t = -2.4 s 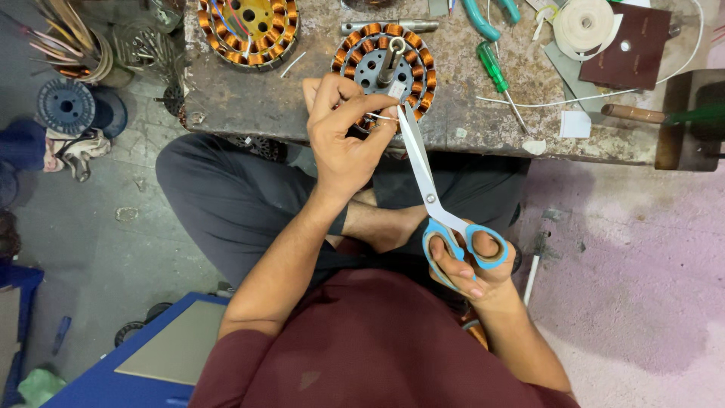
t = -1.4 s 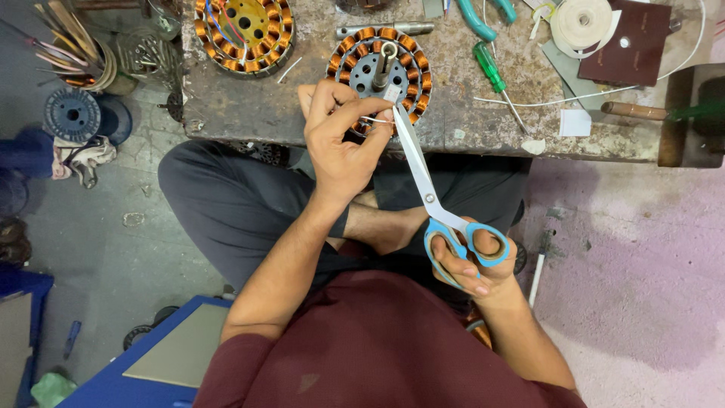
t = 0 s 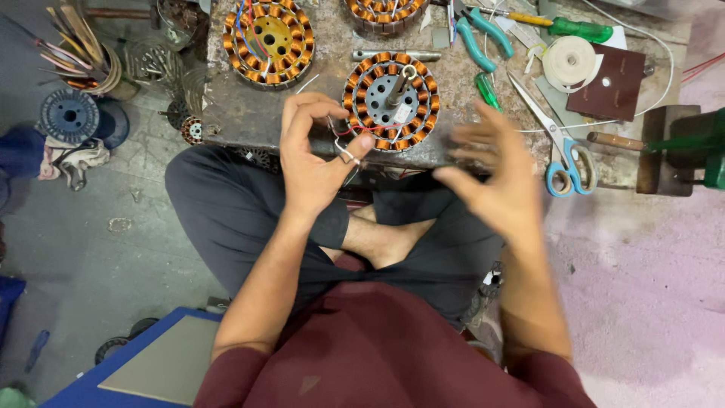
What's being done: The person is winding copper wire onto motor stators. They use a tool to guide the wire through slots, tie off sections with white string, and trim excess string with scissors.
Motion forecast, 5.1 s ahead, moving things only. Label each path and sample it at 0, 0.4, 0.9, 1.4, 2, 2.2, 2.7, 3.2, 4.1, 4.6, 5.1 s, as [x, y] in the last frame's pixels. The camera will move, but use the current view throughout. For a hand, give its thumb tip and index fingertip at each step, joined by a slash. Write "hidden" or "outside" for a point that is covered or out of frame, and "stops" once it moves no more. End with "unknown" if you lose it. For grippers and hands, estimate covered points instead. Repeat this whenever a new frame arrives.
copper-wound stator with grey core and shaft: [390, 101] [394, 99] [410, 111] [403, 105] stops
white-sleeved lead wire: [346, 152] [323, 175] [451, 78] [427, 55] [409, 64] [403, 61] [374, 84] [365, 99] [369, 120] [334, 101] [338, 66]
left hand: [369, 138]/[343, 116] [356, 143]/[342, 133] [427, 79]/[432, 52] [406, 52]/[402, 37] [390, 70]/[387, 50] [389, 82]/[401, 24] [395, 143]/[403, 124] [388, 155]/[397, 136] [383, 184]/[393, 157] [358, 134]/[352, 130] [355, 98]/[349, 97]
right hand: [441, 171]/[482, 106] [367, 136]/[438, 65] [403, 167]/[449, 66] [457, 91]/[466, 76] [449, 78]/[451, 64] [448, 75]/[448, 64] [433, 135]/[446, 125] [427, 146]/[432, 146] [419, 171]/[422, 172] [402, 162]/[413, 150] [393, 197]/[383, 189]

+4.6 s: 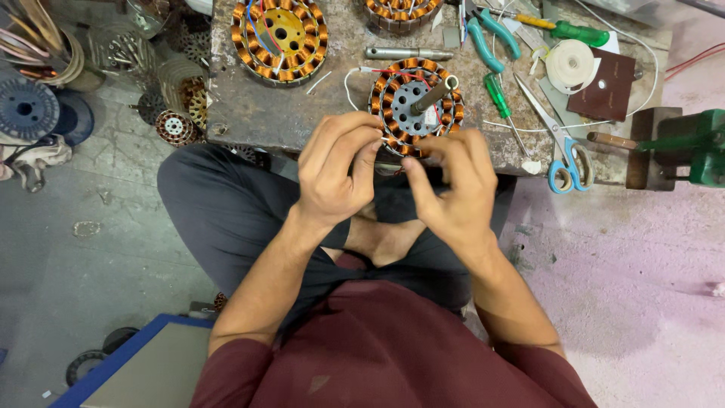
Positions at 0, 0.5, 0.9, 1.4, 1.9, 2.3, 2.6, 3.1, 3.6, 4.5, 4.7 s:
copper-wound stator with grey core and shaft: [415, 108] [415, 108] [415, 108] [420, 101] [417, 102] [418, 103] [420, 104] [422, 104] [420, 101] [411, 92] [411, 92]
white-sleeved lead wire: [352, 102] [356, 66] [362, 68] [367, 70] [417, 126] [368, 73] [371, 73] [373, 73] [416, 128] hidden hidden
left hand: [375, 135]/[372, 132] [373, 99]/[368, 98] [381, 86]/[377, 82] [426, 132]/[427, 122] [424, 138]/[425, 126] [431, 141]/[431, 128] [432, 143]/[431, 133] [427, 140]/[429, 129] [426, 137]/[425, 130] [415, 120]/[412, 113] [416, 122]/[412, 113]
right hand: [413, 163]/[426, 151] [405, 199]/[398, 190] [432, 153]/[415, 131] [448, 132]/[446, 121] [450, 134]/[447, 120] [447, 133]/[450, 121] [449, 133]/[452, 125] [452, 135]/[453, 125] [443, 122]/[450, 115] [448, 140]/[431, 120] [445, 143]/[432, 124]

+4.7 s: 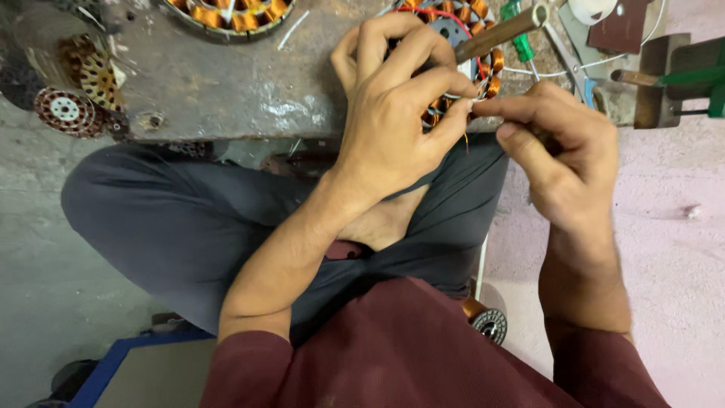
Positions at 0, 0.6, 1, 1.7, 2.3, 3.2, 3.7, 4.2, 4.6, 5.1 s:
right hand: [506, 133]/[487, 107] [528, 126]/[492, 98] [494, 111]/[502, 107] [495, 89]/[501, 91] [496, 90]/[502, 91] [490, 129]/[500, 121] [487, 133]/[499, 124] [487, 132]/[500, 124] [491, 111]/[503, 103] [487, 111]/[504, 102]

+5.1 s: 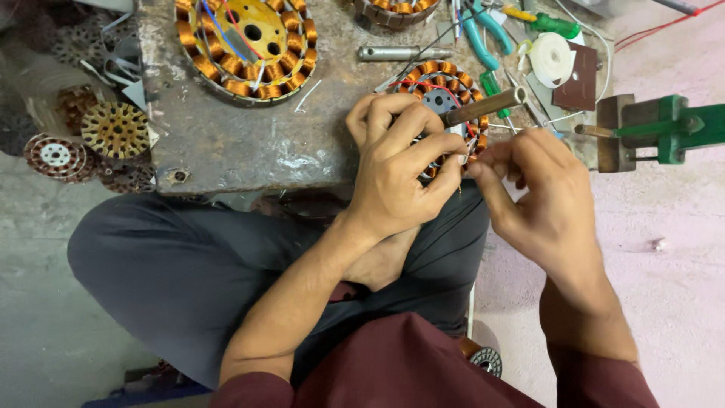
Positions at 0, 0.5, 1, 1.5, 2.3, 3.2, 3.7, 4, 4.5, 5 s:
blue-handled scissors: [537, 116] [537, 116] [537, 116] [537, 116] [537, 116] [537, 116] [537, 116] [537, 116] [556, 133] [562, 148]
copper-wound stator with grey core and shaft: [438, 116] [437, 119] [438, 116] [440, 118] [440, 117] [440, 120] [443, 117] [441, 121] [450, 127] [450, 132]
left hand: [459, 158]/[460, 150] [461, 167]/[459, 157] [462, 165]/[461, 155] [462, 167]/[463, 157] [461, 166]/[462, 155] [462, 165]/[464, 155] [464, 164]/[465, 153] [461, 168]/[465, 157] [464, 172]/[469, 160] [466, 171]/[464, 163]
right hand: [472, 166]/[487, 160] [477, 147]/[492, 143] [478, 149]/[492, 144] [481, 158]/[489, 155] [477, 162]/[486, 160] [477, 176]/[487, 168] [478, 172]/[489, 163] [479, 149]/[487, 139] [558, 174]/[567, 159] [563, 185]/[576, 167]

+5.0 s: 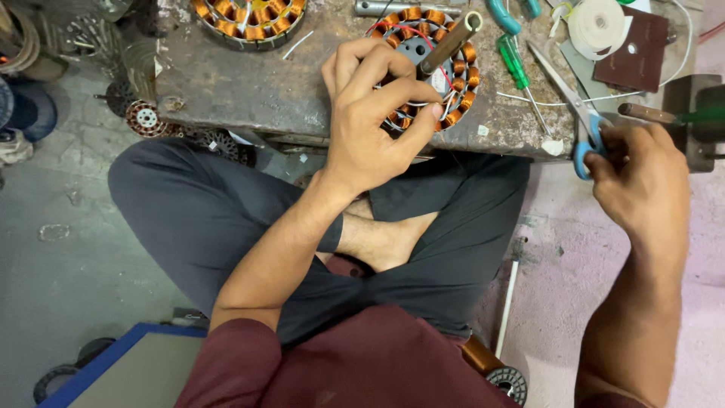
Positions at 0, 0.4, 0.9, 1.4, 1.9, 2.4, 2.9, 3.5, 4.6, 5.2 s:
blue-handled scissors: [581, 110] [531, 200] [477, 182] [512, 152] [546, 72] stops
white-sleeved lead wire: [420, 104] [412, 107] [416, 106] [409, 106] [393, 95] [393, 95] [393, 95] [393, 95] [438, 100] [445, 104]
left hand: [433, 110]/[428, 100] [436, 107]/[434, 95] [440, 103]/[438, 93] [434, 101]/[432, 85] [370, 76]/[366, 49] [331, 62]/[321, 29] [420, 165]/[429, 134] [421, 178]/[438, 136] [429, 116]/[436, 95] [437, 123]/[444, 104]
right hand: [590, 160]/[608, 138] [582, 272]/[511, 253] [542, 249]/[478, 262] [556, 235]/[509, 230] [590, 112]/[602, 87] outside [455, 141]/[448, 138] [460, 167]/[461, 168] [478, 109]/[465, 105] [471, 89]/[482, 91]

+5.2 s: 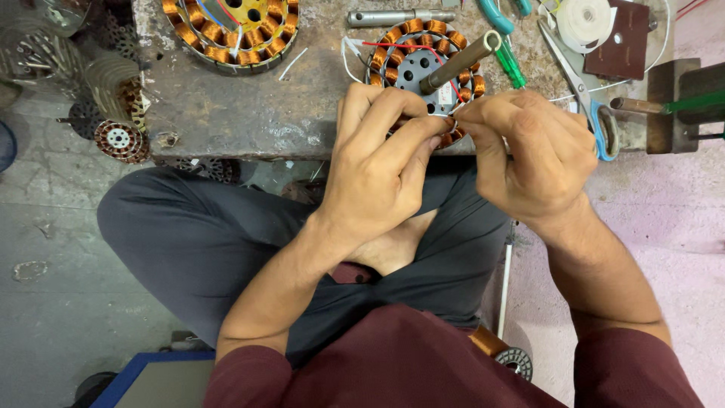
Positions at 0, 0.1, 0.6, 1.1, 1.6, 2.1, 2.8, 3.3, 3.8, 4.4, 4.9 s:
left hand: [432, 142]/[439, 123] [431, 142]/[439, 125] [434, 140]/[439, 123] [437, 147]/[435, 137] [437, 141]/[434, 128] [437, 135]/[437, 125] [437, 139]/[432, 133] [437, 138]/[435, 132] [436, 141]/[434, 135] [441, 144]/[439, 139] [442, 147]/[440, 139]
right hand: [469, 105]/[482, 109] [469, 107]/[482, 110] [468, 120]/[484, 116] [477, 123]/[486, 122] [478, 159]/[451, 133] [490, 161]/[463, 137] [457, 118]/[468, 116] [463, 118]/[469, 116] [459, 122]/[469, 122] [459, 128]/[471, 130] [457, 136]/[470, 141]

